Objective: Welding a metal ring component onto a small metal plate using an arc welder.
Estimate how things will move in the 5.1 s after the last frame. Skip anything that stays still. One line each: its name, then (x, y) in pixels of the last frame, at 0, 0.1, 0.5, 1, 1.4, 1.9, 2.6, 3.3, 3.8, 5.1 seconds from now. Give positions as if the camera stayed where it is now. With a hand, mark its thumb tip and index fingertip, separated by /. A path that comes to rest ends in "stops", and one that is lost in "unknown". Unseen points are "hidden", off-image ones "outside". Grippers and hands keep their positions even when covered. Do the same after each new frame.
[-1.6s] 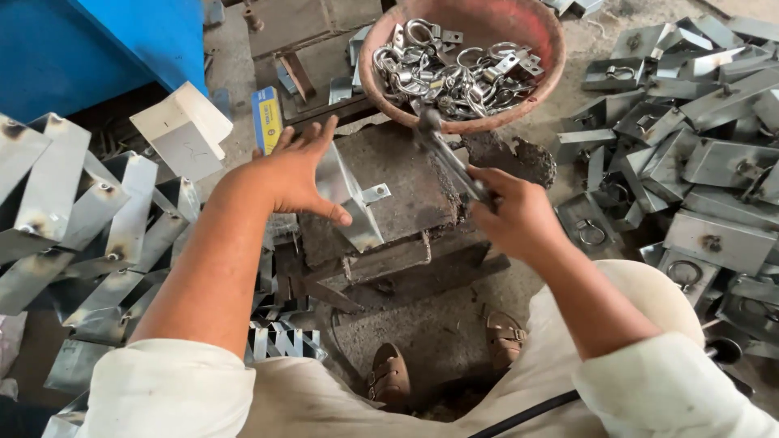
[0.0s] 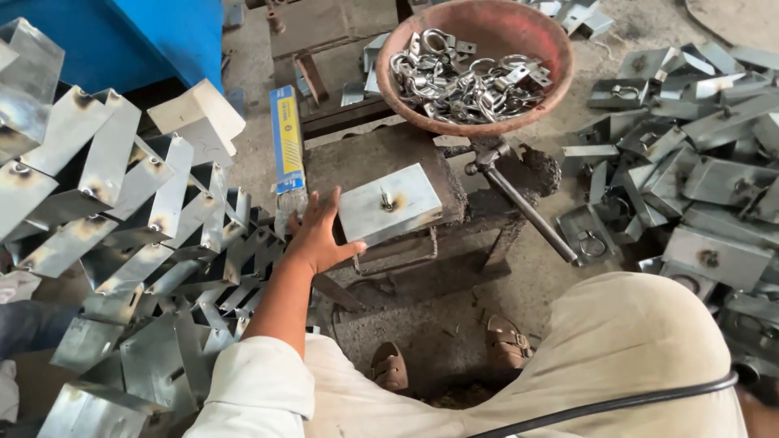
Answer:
welding electrode holder with cable: hidden hidden (579, 188) (459, 217) (452, 219) (453, 216) (456, 202) (389, 258) (381, 253) (382, 250)
metal tray plate with attached ring tab: (389, 206) (390, 203) (376, 191) stops
left hand: (364, 250)/(336, 188) (365, 245)/(334, 185) (364, 253)/(338, 221) (427, 327)/(423, 302) (424, 326)/(420, 301) (421, 325)/(418, 302) (419, 327)/(416, 300) (426, 338)/(423, 312) (426, 334)/(417, 306) (420, 333)/(417, 300)

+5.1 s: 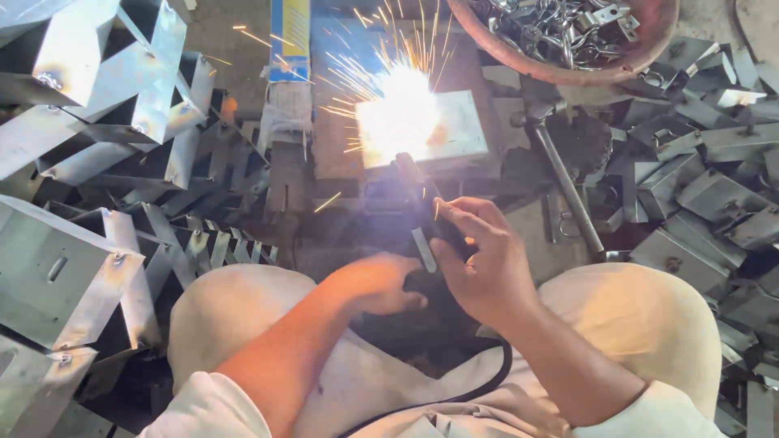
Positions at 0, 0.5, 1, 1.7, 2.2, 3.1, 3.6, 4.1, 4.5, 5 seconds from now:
welding electrode holder with cable: (431, 214) (452, 196) (529, 192) (504, 175) (527, 163) (457, 205) (467, 206) (466, 202) (632, 185) (734, 375)
left hand: (421, 306)/(420, 267) (420, 301)/(422, 269) (418, 294)/(417, 261) (410, 289)/(410, 257) (411, 289)/(407, 261) (410, 288)/(407, 257) (410, 285)/(407, 252) (408, 283)/(407, 252) (409, 235)/(403, 221) (377, 175)/(376, 72)
right hand: (438, 244)/(436, 201) (458, 235)/(470, 186) (553, 196)/(546, 164) (512, 203)/(510, 171) (525, 190)/(526, 160) (463, 228)/(477, 205) (461, 223)/(471, 198) (468, 223)/(477, 196) (704, 168)/(619, 176) (729, 382)/(736, 373)

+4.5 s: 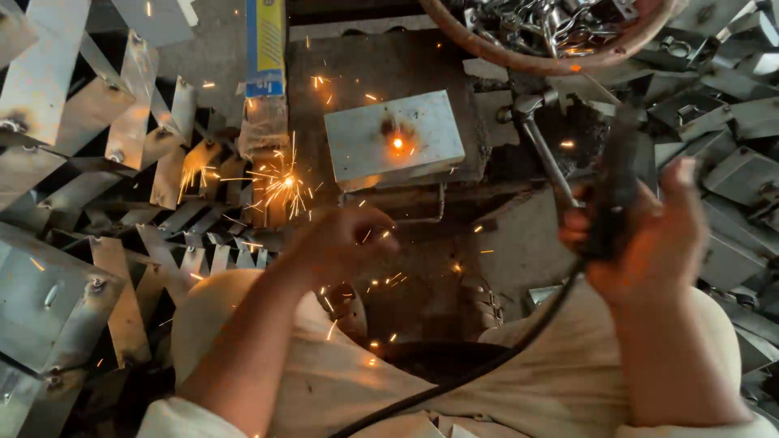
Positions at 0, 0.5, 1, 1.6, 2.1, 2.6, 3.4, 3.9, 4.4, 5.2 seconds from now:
welding electrode holder with cable: (613, 183) (763, 369) (676, 398) (685, 395) hidden hidden hidden hidden hidden hidden
metal tray plate with attached ring tab: (394, 140) (412, 138) (351, 175) outside hidden hidden hidden hidden hidden hidden
slotted metal tray plate: hidden hidden hidden hidden hidden (93, 266) (285, 238) (425, 198) (443, 219) (410, 183)
metal ring with mounting tab: hidden hidden hidden hidden hidden hidden hidden hidden (549, 47) (563, 160)
left hand: (394, 250)/(390, 234) (362, 191)/(348, 90) (344, 166)/(373, 150) (682, 313)/(740, 266) (230, 340)/(206, 292) (149, 351)/(110, 319) (164, 218)/(197, 223) (450, 190)/(446, 162) (551, 55)/(550, 34) (530, 183)/(529, 197)
right hand: (686, 160)/(601, 173) (759, 377)/(765, 367) (696, 404)/(670, 415) outside (727, 221)/(717, 224) (565, 156)/(562, 161) (530, 188)/(526, 186) (471, 234)/(483, 231) (484, 223)/(493, 219) (622, 141)/(544, 136)

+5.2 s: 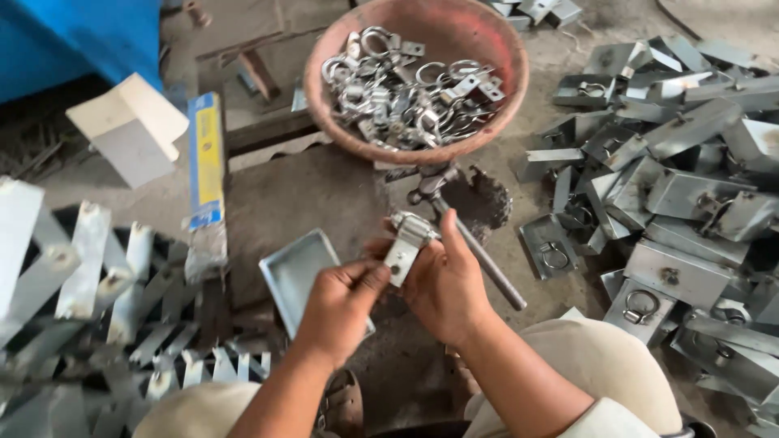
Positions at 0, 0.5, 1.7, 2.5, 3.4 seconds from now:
ball-peen hammer: (472, 245) (472, 245) (461, 268) (369, 311) (422, 256)
slotted metal tray plate: (307, 280) (307, 280) (350, 297) (351, 293) (327, 287)
metal ring with mounting tab: (408, 241) (347, 326) (330, 273) (333, 270) (308, 275)
left hand: (384, 269)/(393, 279) (315, 305)/(336, 311) (319, 246)/(321, 244) (327, 246)/(324, 236) (285, 251)/(279, 248)
right hand: (450, 215)/(386, 224) (369, 345)/(358, 268) (475, 293)/(487, 244) (427, 345)/(452, 296) (486, 274)/(477, 233)

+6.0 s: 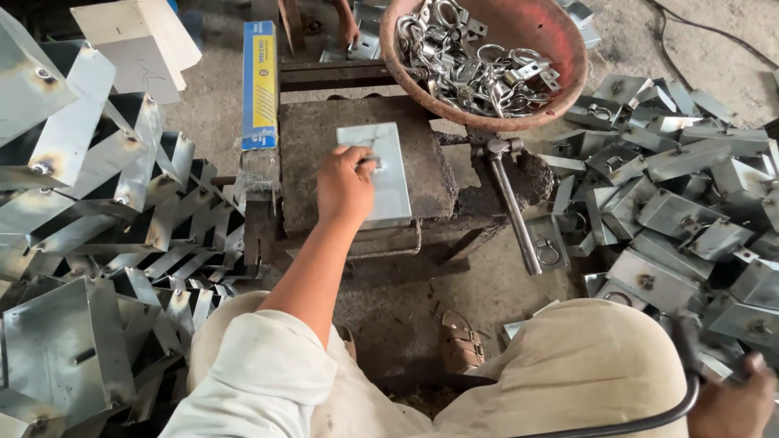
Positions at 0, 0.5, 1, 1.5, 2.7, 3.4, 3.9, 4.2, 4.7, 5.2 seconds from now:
welding electrode holder with cable: (694, 350) (512, 164) (441, 179) (433, 183) (429, 183) (471, 175) (498, 172) (515, 174) (564, 178) (505, 183)
slotted metal tray plate: (375, 174) (366, 158) (366, 158) (366, 158) (366, 158) (366, 158) (366, 158) (361, 165) (376, 165) (391, 179)
metal ring with mounting tab: (371, 163) (365, 151) (366, 146) (366, 143) (364, 142) (362, 144) (366, 156) (363, 153) (380, 147) (395, 165)
left hand: (371, 165)/(371, 158) (357, 149)/(356, 143) (358, 144)/(358, 139) (358, 140)/(356, 136) (349, 141)/(353, 134) (352, 140)/(352, 136) (372, 180)/(322, 158) (408, 208)/(339, 174) (342, 218)/(413, 216) (365, 219)/(346, 154)
right hand: outside/(761, 337) (529, 158)/(517, 161) (419, 217)/(450, 177) (411, 225)/(446, 179) (407, 228)/(438, 176) (474, 182)/(472, 164) (505, 172)/(498, 163) (533, 154)/(512, 167) (577, 161)/(563, 169) (504, 180)/(508, 180)

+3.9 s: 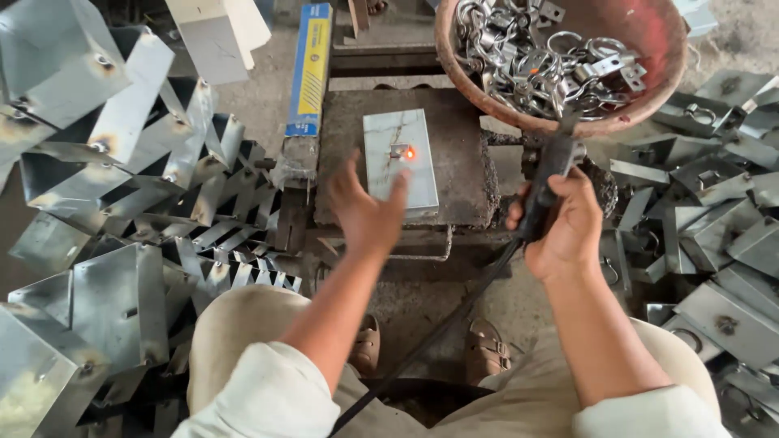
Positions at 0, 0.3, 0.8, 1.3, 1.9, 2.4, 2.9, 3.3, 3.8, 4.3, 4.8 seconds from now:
welding electrode holder with cable: (548, 180) (568, 184) (631, 193) (554, 194) (499, 201) (493, 199) (488, 198) (524, 198) (425, 244) (428, 233) (430, 230)
slotted metal tray plate: (400, 163) (396, 160) (405, 164) (426, 177) (432, 168) stops
metal ring with mounting tab: (399, 152) (397, 149) (407, 147) (431, 163) hidden hidden hidden (433, 168) (433, 168) hidden hidden
left hand: (405, 178)/(353, 151) (442, 211)/(369, 170) (361, 221)/(439, 225) (393, 219)/(379, 149) (361, 193)/(349, 165) (359, 189)/(351, 172) (345, 175)/(327, 149) (325, 159)/(294, 138) (316, 157)/(292, 139) (300, 155)/(273, 135) (306, 153)/(279, 132)
right hand: (555, 181)/(549, 169) (592, 163)/(564, 177) (650, 174)/(631, 182) (553, 191)/(559, 189) (476, 228)/(501, 183) (476, 225)/(492, 190) (467, 230)/(496, 185) (531, 204)/(538, 165) (433, 269)/(435, 231) (435, 252)/(436, 215) (439, 250)/(439, 215)

